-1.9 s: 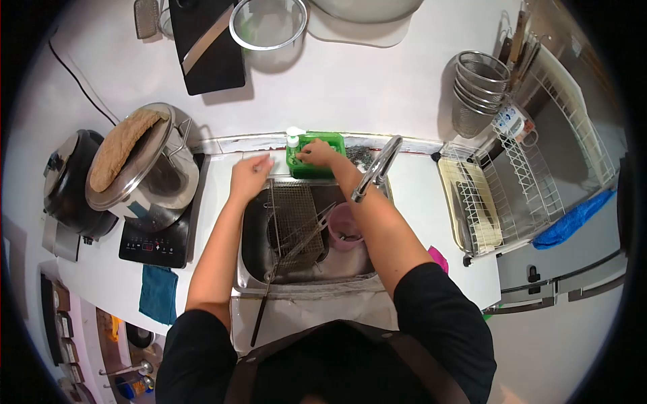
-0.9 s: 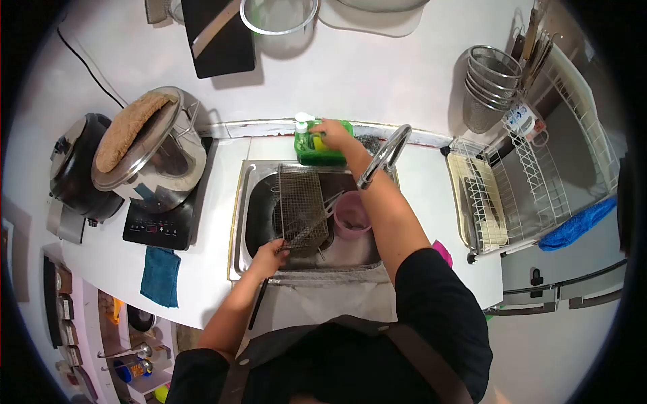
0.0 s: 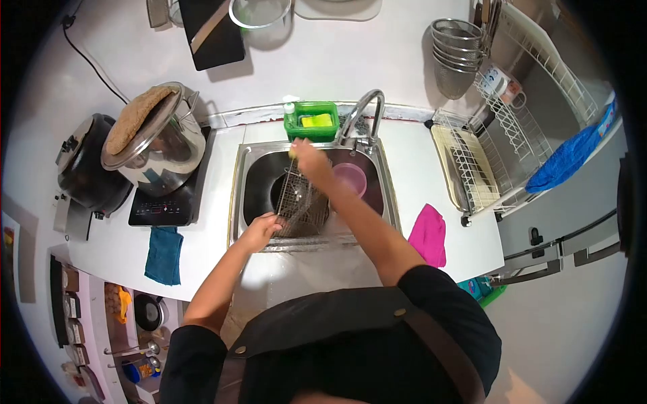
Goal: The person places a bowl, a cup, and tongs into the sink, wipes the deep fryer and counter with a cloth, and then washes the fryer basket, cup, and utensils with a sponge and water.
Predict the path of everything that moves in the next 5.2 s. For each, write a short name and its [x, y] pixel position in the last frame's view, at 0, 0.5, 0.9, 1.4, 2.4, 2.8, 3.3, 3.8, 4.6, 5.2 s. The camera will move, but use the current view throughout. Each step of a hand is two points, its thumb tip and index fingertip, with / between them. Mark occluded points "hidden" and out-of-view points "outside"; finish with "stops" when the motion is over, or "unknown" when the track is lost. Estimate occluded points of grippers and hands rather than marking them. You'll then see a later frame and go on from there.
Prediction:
yellow and green sponge: [293, 153] [323, 143] [325, 153] [288, 161] [316, 163] [328, 155] [334, 188] [321, 168] [271, 198] [256, 191]
wire fryer basket with black handle: [301, 200] [298, 191] [295, 189] [285, 152] [288, 196] [275, 182] [288, 177] [285, 180] [284, 172] [289, 177]
left hand: [281, 222]/[284, 220] [274, 220]/[276, 223] [267, 209]/[271, 211] [255, 178]/[261, 176] [245, 230]/[244, 232] [232, 198]/[238, 201] [230, 175]/[218, 165] [205, 153]/[223, 161] [183, 167]/[217, 161] [183, 154]/[214, 157]
right hand: [301, 156]/[292, 145] [326, 152]/[320, 143] [330, 156]/[329, 136] [269, 184]/[260, 168] [319, 152]/[305, 154] [320, 154]/[323, 143] [323, 189]/[325, 180] [315, 171]/[327, 162] [281, 202]/[278, 202] [265, 190]/[258, 190]

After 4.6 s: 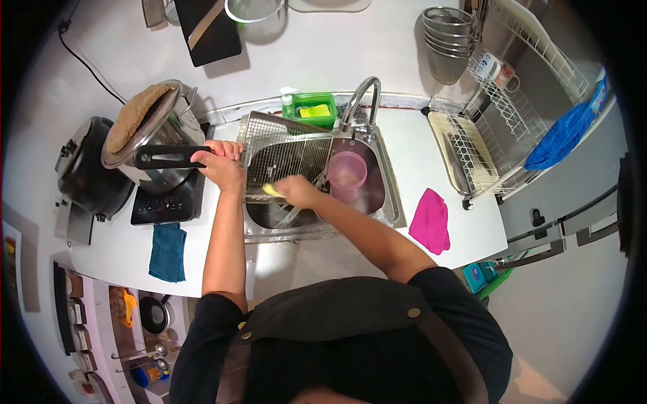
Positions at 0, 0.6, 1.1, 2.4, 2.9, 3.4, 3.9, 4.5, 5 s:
yellow and green sponge: [273, 189] [258, 182] hidden [300, 104] stops
wire fryer basket with black handle: [286, 159] [291, 164] [282, 181] [291, 163] [310, 183] [313, 191] [323, 194] [342, 194] [328, 185]
left hand: [186, 157]/[219, 151] [185, 146]/[216, 147] [212, 123]/[236, 138] [215, 127]/[236, 139] [285, 92]/[277, 106] [293, 99]/[307, 113] [321, 98]/[323, 96] [355, 175]/[350, 166] [318, 147]/[310, 154]
right hand: [283, 192]/[280, 192] [267, 180]/[260, 180] [277, 160]/[281, 156] [353, 135]/[355, 138] [320, 145]/[316, 150] [318, 126]/[313, 126] [345, 119]/[339, 117] [338, 128]/[333, 137] [318, 134]/[314, 141]

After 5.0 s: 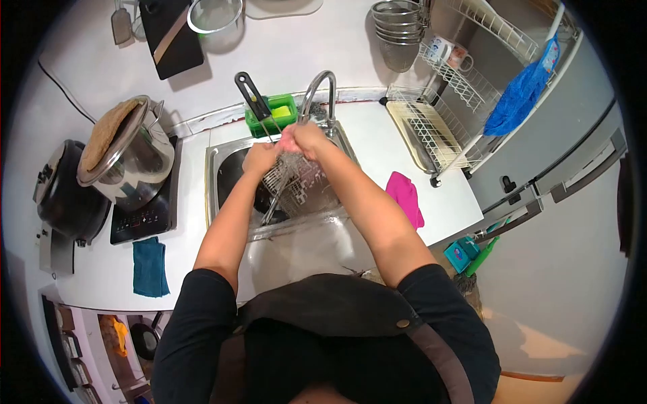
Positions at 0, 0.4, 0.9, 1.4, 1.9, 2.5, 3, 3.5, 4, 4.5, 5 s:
wire fryer basket with black handle: [295, 180] [290, 177] [281, 180] [276, 174] [271, 165] [269, 177] [279, 186] [273, 177] [274, 179] [279, 178] [268, 172]
left hand: [282, 145]/[275, 153] [272, 144]/[265, 155] [253, 149]/[253, 163] [229, 160]/[239, 167] [225, 149]/[229, 160] [244, 144]/[242, 156] [269, 155]/[273, 150] [246, 153]/[243, 141] [252, 145]/[242, 133] [273, 136]/[255, 124] [236, 137]/[229, 129]
right hand: [281, 131]/[277, 138] [289, 125]/[285, 124] [290, 126]/[289, 126] [278, 117]/[266, 120] [287, 121]/[283, 123] [279, 131]/[274, 135] [278, 137]/[273, 139] [283, 134]/[279, 137] [282, 136]/[278, 138] [282, 137]/[279, 143] [288, 126]/[284, 128]

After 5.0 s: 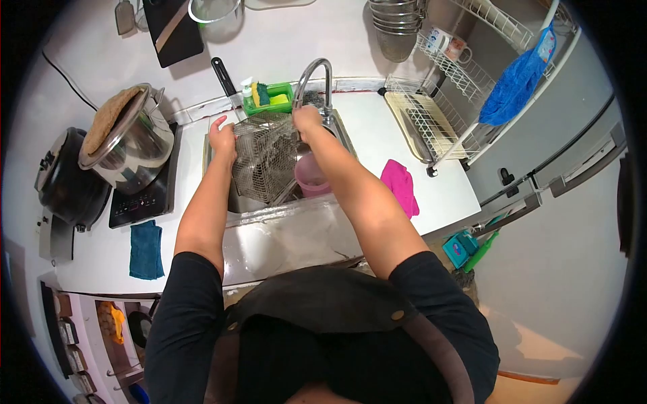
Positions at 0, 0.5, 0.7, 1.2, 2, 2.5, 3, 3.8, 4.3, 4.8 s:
wire fryer basket with black handle: [264, 157] [275, 163] [271, 164] [273, 162] [264, 169] [249, 162] [238, 155] [206, 25] [211, 24] [217, 26]
left hand: [233, 122]/[226, 114] [259, 124]/[248, 117] [259, 119]/[246, 113] [257, 128]/[247, 121] [246, 143]/[247, 140] [210, 141]/[212, 137] [189, 132]/[191, 125] [162, 79]/[172, 64] [181, 63]/[177, 55] [195, 62]/[193, 56]
right hand: [284, 111]/[280, 113] [280, 113]/[277, 113] [273, 119]/[272, 123] [284, 106]/[282, 104] [253, 84]/[244, 82] [316, 121]/[312, 113] [274, 128]/[273, 132] [235, 37]/[261, 1] [240, 34]/[259, 5] [244, 37]/[262, 18]

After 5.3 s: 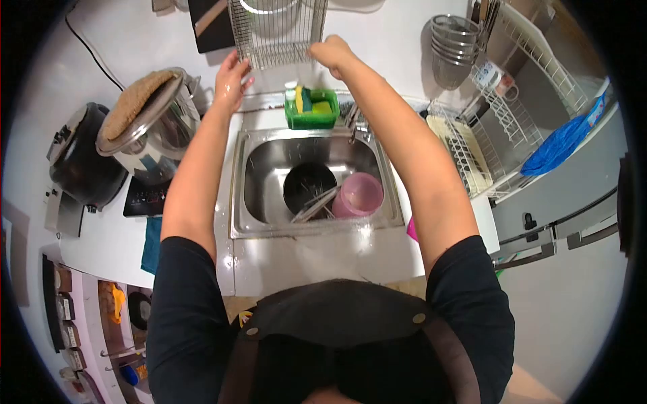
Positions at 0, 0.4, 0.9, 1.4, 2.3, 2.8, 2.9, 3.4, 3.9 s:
pink plastic cup: [358, 196] [357, 195] [357, 188] [337, 169] [338, 171] [353, 156] [355, 150] [285, 158] [267, 153]
left hand: [248, 57]/[238, 49] [251, 104]/[250, 98] [288, 180]/[285, 172] [345, 178]/[344, 176] [317, 200]/[315, 191] [316, 183]/[316, 179] [310, 169]/[315, 172] [241, 161]/[273, 154] [235, 171]/[259, 161]
right hand: [310, 50]/[316, 55] [349, 172]/[347, 166] [373, 170]/[370, 169] [355, 159]/[358, 159] [345, 159]/[343, 146] [316, 163]/[319, 164] [311, 152]/[315, 155] [316, 121]/[305, 116] [316, 89]/[319, 73]

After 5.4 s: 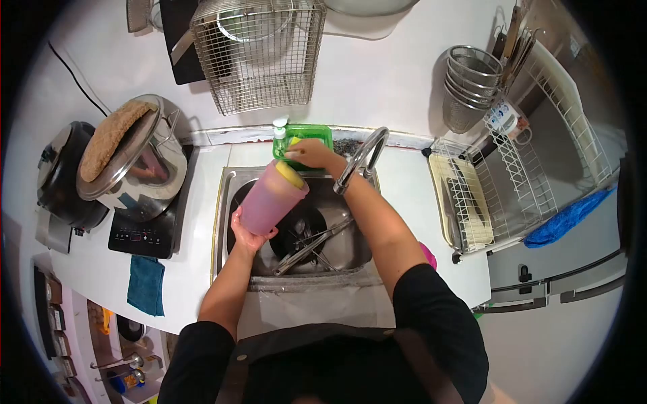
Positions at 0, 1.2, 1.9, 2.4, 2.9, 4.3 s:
yellow and green sponge: [289, 174] [289, 228] [309, 226] [324, 224] [323, 222] [352, 204]
pink plastic cup: [271, 198] [304, 228] [309, 221] [290, 217] [318, 224] [313, 224]
left hand: [241, 203]/[258, 200] [272, 218]/[283, 213] [268, 221]/[288, 212] [267, 238]/[256, 196] [311, 235]/[298, 223] [300, 241]/[304, 218]
right hand: [289, 156]/[292, 150] [283, 241]/[275, 232] [297, 222]/[285, 221] [327, 218]/[321, 205] [312, 227]/[323, 212] [359, 193]/[351, 186]

